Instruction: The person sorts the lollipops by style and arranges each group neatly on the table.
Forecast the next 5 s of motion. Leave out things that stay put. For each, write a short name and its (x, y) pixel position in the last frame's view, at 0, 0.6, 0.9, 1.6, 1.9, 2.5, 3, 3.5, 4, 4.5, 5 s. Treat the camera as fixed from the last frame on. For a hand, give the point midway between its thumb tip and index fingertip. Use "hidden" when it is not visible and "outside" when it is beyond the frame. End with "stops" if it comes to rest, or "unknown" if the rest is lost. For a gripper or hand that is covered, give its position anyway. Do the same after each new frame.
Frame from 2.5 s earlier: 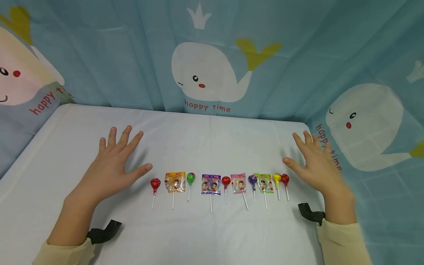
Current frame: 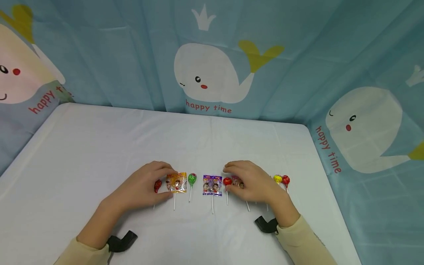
flat lollipop in orange wrapper: (176, 183) (176, 183) (176, 183) (177, 182) (176, 179) (176, 172) (175, 168) (175, 162) (175, 155) (176, 152) (177, 152)
left hand: (169, 187) (169, 187) (170, 188) (170, 187) (170, 183) (170, 175) (169, 171) (169, 165) (167, 160) (168, 157) (170, 164)
right hand: (221, 181) (209, 190) (207, 191) stops

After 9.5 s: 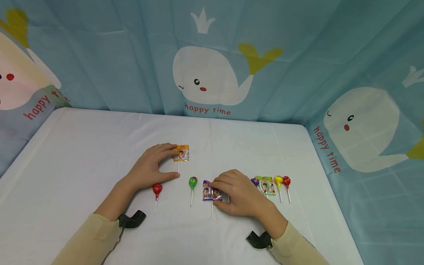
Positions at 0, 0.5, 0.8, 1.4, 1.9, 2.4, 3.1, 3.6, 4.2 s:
flat lollipop in purple wrapper: (212, 191) (212, 191) (212, 191) (213, 189) (211, 185) (210, 178) (205, 171) (202, 165) (198, 161)
right hand: (207, 196) (206, 196) (206, 195) (208, 193) (207, 188) (206, 181) unknown

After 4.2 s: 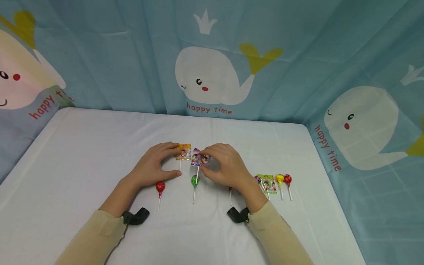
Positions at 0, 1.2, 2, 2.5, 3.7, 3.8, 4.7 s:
flat lollipop in purple wrapper: (200, 159) (193, 152) stops
right hand: (196, 162) (189, 153) (190, 155) (189, 155) (190, 154) (190, 154) (201, 162)

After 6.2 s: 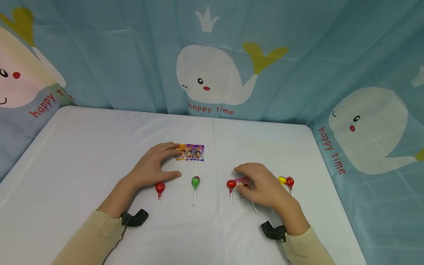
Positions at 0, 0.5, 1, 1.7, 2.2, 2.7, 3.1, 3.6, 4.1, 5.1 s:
right hand: (233, 181) (237, 184) stops

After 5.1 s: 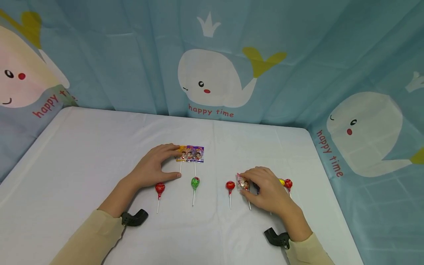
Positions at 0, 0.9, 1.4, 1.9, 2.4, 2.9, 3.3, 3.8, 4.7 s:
flat lollipop in pink wrapper: (244, 183) (241, 178) (238, 172) (231, 166) (224, 161) (216, 157) (213, 155) (208, 155) (203, 154)
right hand: (237, 186) (235, 180) (231, 174) (224, 168) (217, 164) (209, 159) (206, 157) (200, 156) (193, 154)

